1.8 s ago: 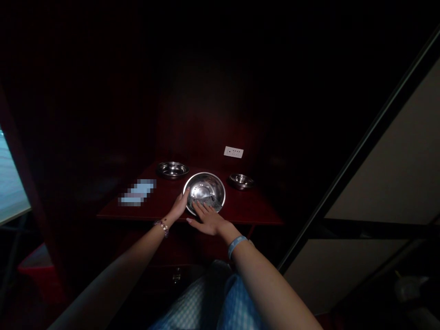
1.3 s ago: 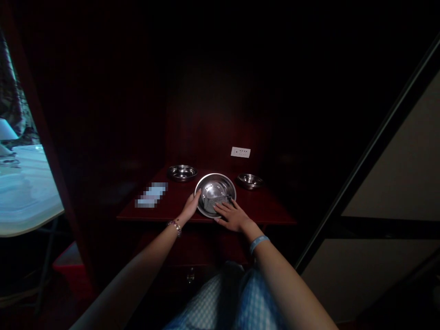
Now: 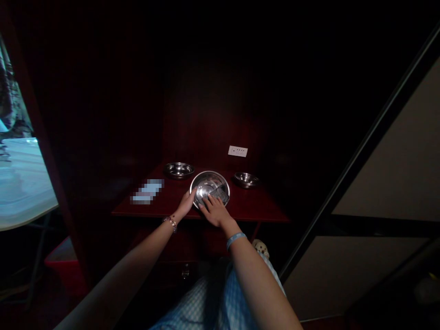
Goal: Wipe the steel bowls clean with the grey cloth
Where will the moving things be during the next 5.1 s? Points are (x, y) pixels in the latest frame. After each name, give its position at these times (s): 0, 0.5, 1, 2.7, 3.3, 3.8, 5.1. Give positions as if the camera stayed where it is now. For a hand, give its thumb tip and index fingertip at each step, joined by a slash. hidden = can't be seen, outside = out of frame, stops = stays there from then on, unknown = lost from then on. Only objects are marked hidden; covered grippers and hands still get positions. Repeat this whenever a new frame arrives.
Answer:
grey cloth: (214, 195) (208, 196) (215, 195) (198, 198) (211, 194) (211, 193) (199, 201)
right hand: (199, 206)/(202, 198) (201, 201)/(199, 195) (204, 201)/(205, 199) (191, 214)/(193, 198) (201, 205)/(211, 203) (207, 199)/(208, 190) (191, 210)/(192, 198)

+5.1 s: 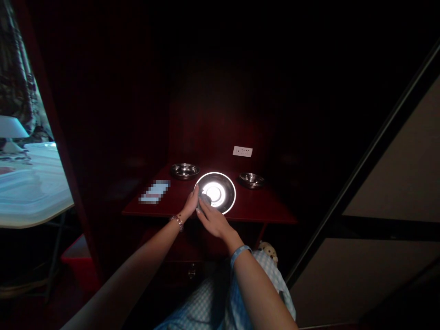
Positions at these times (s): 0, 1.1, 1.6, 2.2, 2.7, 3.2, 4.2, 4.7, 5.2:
large steel bowl: hidden (215, 193) (216, 193) (215, 190) (212, 182) (214, 195) (210, 195) (210, 199) (212, 198)
grey cloth: (205, 201) (210, 203) (212, 202) (213, 198) (225, 196) (231, 206) (234, 190) (207, 190) (205, 190)
right hand: (197, 210)/(198, 198) (203, 214)/(204, 204) (207, 209)/(205, 206) (208, 205)/(205, 204) (219, 189)/(215, 188) (233, 189)/(228, 189) (231, 194)/(234, 186) (205, 207)/(198, 192) (199, 206)/(195, 195)

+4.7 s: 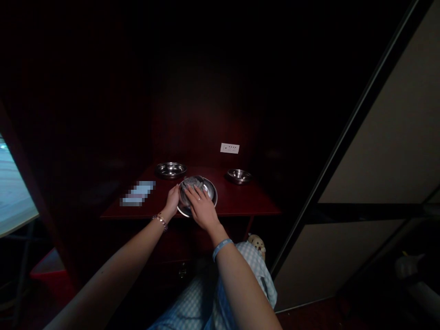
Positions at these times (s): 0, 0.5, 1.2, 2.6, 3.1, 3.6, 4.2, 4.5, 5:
grey cloth: (192, 188) (191, 188) (219, 191) (188, 193) (186, 193) (190, 189) (202, 187) (213, 189) (214, 195)
left hand: (182, 183)/(183, 186) (185, 186)/(186, 187) (184, 184)/(185, 191) stops
right hand: (191, 204)/(184, 190) (185, 204)/(180, 193) (209, 193)/(220, 184) (186, 207)/(180, 198) (181, 210)/(178, 197) (187, 202)/(182, 191) (201, 193)/(200, 182) (212, 190)/(216, 183) (209, 199)/(219, 192)

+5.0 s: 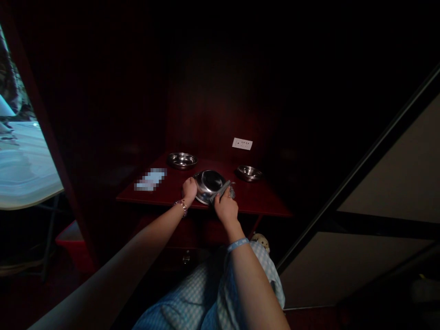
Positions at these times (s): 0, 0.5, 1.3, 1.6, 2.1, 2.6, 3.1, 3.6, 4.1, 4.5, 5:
grey cloth: (225, 190) (220, 187) (203, 178) (202, 174) (214, 172) (231, 182) (235, 182) (231, 197) (236, 189) (239, 182) (218, 178)
right hand: (219, 194)/(230, 187) (211, 199)/(218, 184) (200, 191)/(196, 179) (197, 184)/(195, 176) (213, 177)/(209, 169) (233, 185)/(231, 179) (235, 185)/(239, 178) (228, 189)/(228, 194) unknown

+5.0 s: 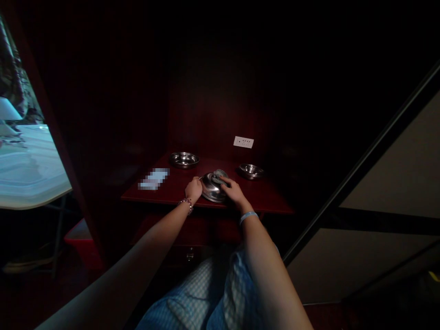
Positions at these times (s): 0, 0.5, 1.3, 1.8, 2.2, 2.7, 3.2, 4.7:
grey cloth: (219, 177) (219, 177) (217, 176) (231, 180) (230, 176) (221, 180) (215, 184) (211, 187)
right hand: (223, 184)/(219, 176) (218, 186)/(217, 176) (217, 182)/(215, 174) (227, 183)/(233, 178) (229, 183)/(229, 177) (223, 184)/(223, 173) (214, 187)/(212, 179) (210, 193)/(209, 176)

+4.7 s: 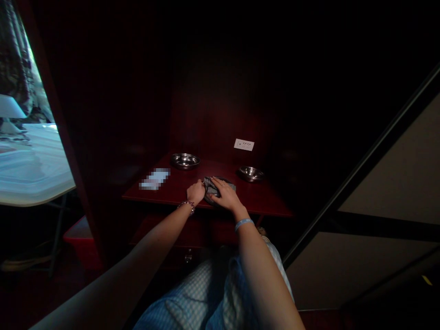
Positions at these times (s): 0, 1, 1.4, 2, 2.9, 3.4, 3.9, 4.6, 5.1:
grey cloth: (211, 188) (211, 185) (214, 181) (229, 181) (227, 181) (227, 181) (234, 184) (228, 177) (208, 184)
right hand: (210, 195)/(209, 178) (214, 188)/(212, 178) (218, 184)/(217, 178) (230, 185)/(232, 180) (229, 186)/(229, 178) (229, 186)/(228, 179) (233, 187)/(235, 186) (229, 182)/(230, 176) (212, 185)/(209, 177)

